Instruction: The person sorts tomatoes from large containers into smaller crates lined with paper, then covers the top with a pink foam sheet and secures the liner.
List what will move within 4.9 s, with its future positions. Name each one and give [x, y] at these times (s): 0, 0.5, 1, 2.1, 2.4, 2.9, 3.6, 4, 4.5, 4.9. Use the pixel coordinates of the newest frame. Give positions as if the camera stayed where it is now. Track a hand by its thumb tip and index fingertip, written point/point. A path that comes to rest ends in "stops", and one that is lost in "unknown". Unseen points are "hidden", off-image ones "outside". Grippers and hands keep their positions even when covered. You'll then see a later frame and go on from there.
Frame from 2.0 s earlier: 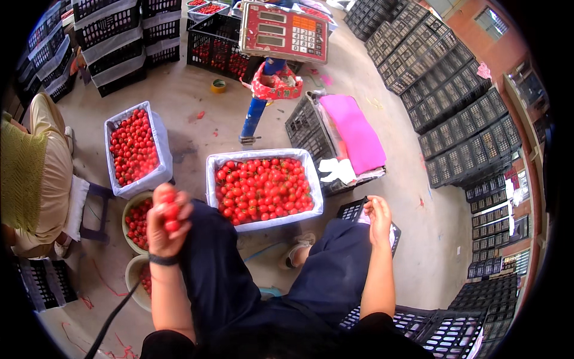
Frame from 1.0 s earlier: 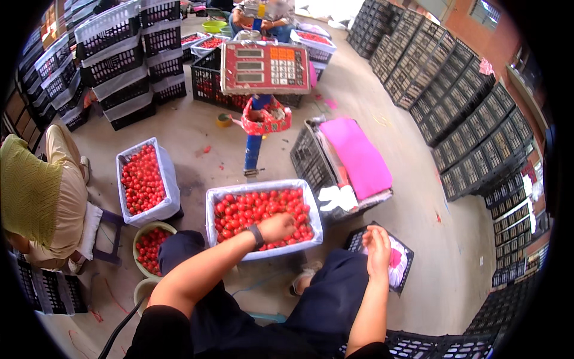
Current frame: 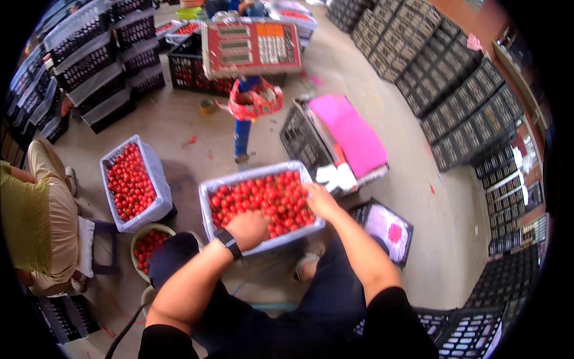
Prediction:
pink foam sheet: [352, 134] [352, 134] [352, 134] [352, 134] [357, 129] [349, 134] [406, 139] [291, 233] [281, 232] [277, 249]
left hand: [267, 231]/[262, 226] [259, 233]/[256, 220] [258, 223]/[254, 212] [248, 213]/[246, 205] [249, 213]/[247, 205] [251, 213]/[248, 206] [262, 176]/[260, 162] [255, 211]/[268, 206] [238, 226]/[240, 223] [248, 228]/[246, 223]
right hand: [308, 199]/[304, 185] [308, 213]/[303, 207] [336, 157]/[338, 152] [317, 109]/[321, 103] [318, 109]/[321, 104] [371, 119]/[370, 117] [480, 105]/[475, 90] [362, 173]/[351, 160] [333, 227]/[337, 204] [305, 247]/[310, 226]

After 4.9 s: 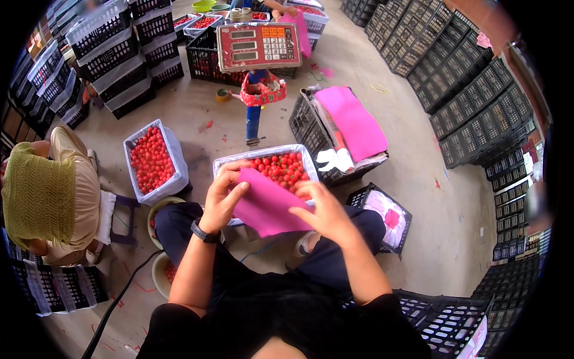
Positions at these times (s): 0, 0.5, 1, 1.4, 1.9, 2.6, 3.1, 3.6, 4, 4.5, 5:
pink foam sheet: [269, 205] [232, 193] [269, 179] [268, 172] [260, 171] stops
white drawstring crate liner: [267, 167] [267, 167] [267, 167] [267, 167] [269, 178] [273, 181] [269, 177] [268, 176] [266, 164] [282, 167] [271, 170]
left hand: [248, 187]/[247, 183] [218, 199]/[228, 199] [232, 194]/[229, 191] [236, 202]/[230, 186] [219, 213]/[224, 213] [219, 218]/[218, 219] [212, 194]/[210, 194] [211, 180]/[214, 182] [207, 172]/[208, 171] [220, 166]/[215, 156] [310, 180]/[310, 168]
right hand: [294, 209]/[300, 192] [240, 174]/[234, 172] [309, 182]/[313, 175] [299, 185]/[300, 171] [320, 197]/[316, 197] [323, 196]/[326, 195] [325, 173]/[329, 172] [308, 162]/[305, 166] [309, 152]/[310, 152] [321, 175]/[322, 179] [307, 175]/[309, 178]

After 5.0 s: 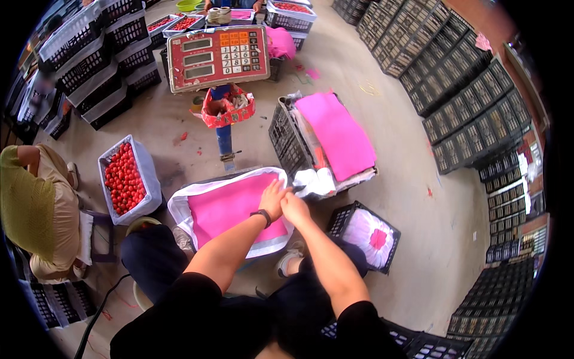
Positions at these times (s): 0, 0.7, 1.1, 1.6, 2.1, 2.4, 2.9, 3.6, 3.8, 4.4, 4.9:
left hand: [287, 203]/[288, 189] [253, 216]/[247, 196] [193, 211]/[179, 198] [186, 215]/[192, 213] [204, 223]/[194, 203] [206, 219]/[204, 213] [227, 219]/[224, 215] [222, 204]/[226, 215] [220, 203]/[227, 214] [247, 216]/[249, 209] [248, 222]/[249, 208]
right hand: [284, 198]/[287, 201] [256, 211]/[257, 216] [314, 211]/[318, 205] [198, 224]/[200, 211] [199, 210]/[198, 214] [198, 217]/[202, 218] [246, 207]/[245, 206] [275, 186]/[274, 189] [282, 184]/[276, 187] [216, 214]/[216, 211] [183, 222]/[186, 224]

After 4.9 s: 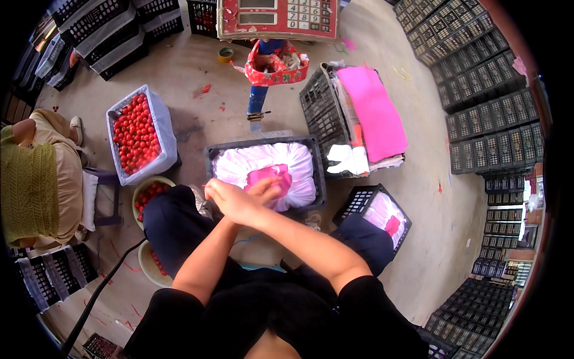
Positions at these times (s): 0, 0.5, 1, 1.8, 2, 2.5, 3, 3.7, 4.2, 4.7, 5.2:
left hand: [277, 193]/[280, 177] [268, 173]/[278, 182] [262, 171]/[267, 169] [236, 162]/[239, 180] [224, 171]/[227, 188] [258, 156]/[259, 174] [276, 184]/[278, 178] [281, 180]/[282, 181] [272, 170]/[275, 175] stops
right hand: [211, 191]/[213, 193] [288, 176]/[286, 173] [278, 184]/[280, 180] [277, 163]/[276, 172] [305, 163]/[305, 171] [279, 181]/[283, 183] [287, 166]/[288, 174] [289, 143]/[285, 153] [281, 180]/[285, 178] [269, 179]/[277, 168] [277, 193]/[277, 194]

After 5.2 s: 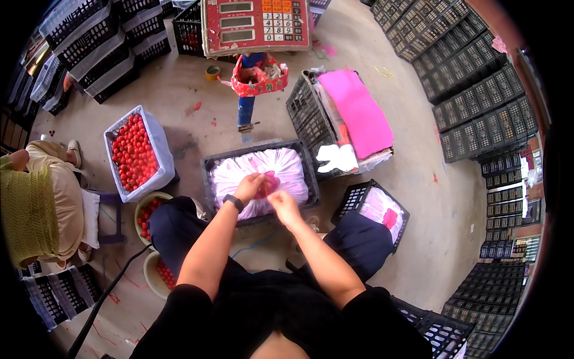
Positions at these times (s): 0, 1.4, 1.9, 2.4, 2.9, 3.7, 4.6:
white drawstring crate liner: [259, 182] [259, 179] [259, 180] [258, 181] [258, 182] [262, 183] [294, 207]
roll of white number stickers: [344, 158] [344, 158] [344, 158] [344, 158] [344, 158] [344, 158] [323, 173]
left hand: [261, 175]/[267, 179] [256, 172]/[260, 173] [256, 173]/[261, 174] [248, 173]/[253, 179] [248, 172]/[253, 180] [241, 178]/[236, 174] [287, 191]/[283, 163]
right hand: [268, 197]/[269, 198] [264, 182]/[265, 178] [265, 184]/[264, 180] [273, 184]/[275, 180] [263, 182]/[264, 179] [287, 177]/[289, 168] [344, 158]/[332, 162]

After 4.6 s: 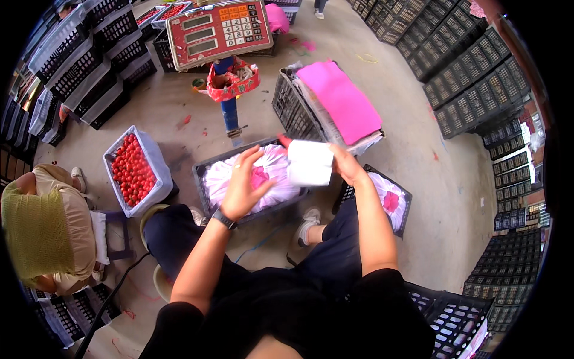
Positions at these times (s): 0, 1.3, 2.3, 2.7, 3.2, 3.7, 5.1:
roll of white number stickers: [310, 163] [247, 187] [227, 174] [227, 184] [237, 187] [247, 192] [228, 196]
left hand: [272, 183]/[263, 156] [227, 192]/[248, 187] [211, 190]/[219, 167] [216, 201]/[229, 186] [224, 210]/[233, 186] [250, 228]/[264, 203] [224, 244]/[244, 215]
right hand: [327, 145]/[317, 151] [328, 243]/[325, 235] [300, 220]/[297, 209] [293, 224]/[294, 208] [296, 224]/[298, 210] [297, 216]/[294, 202] [294, 224]/[298, 220]

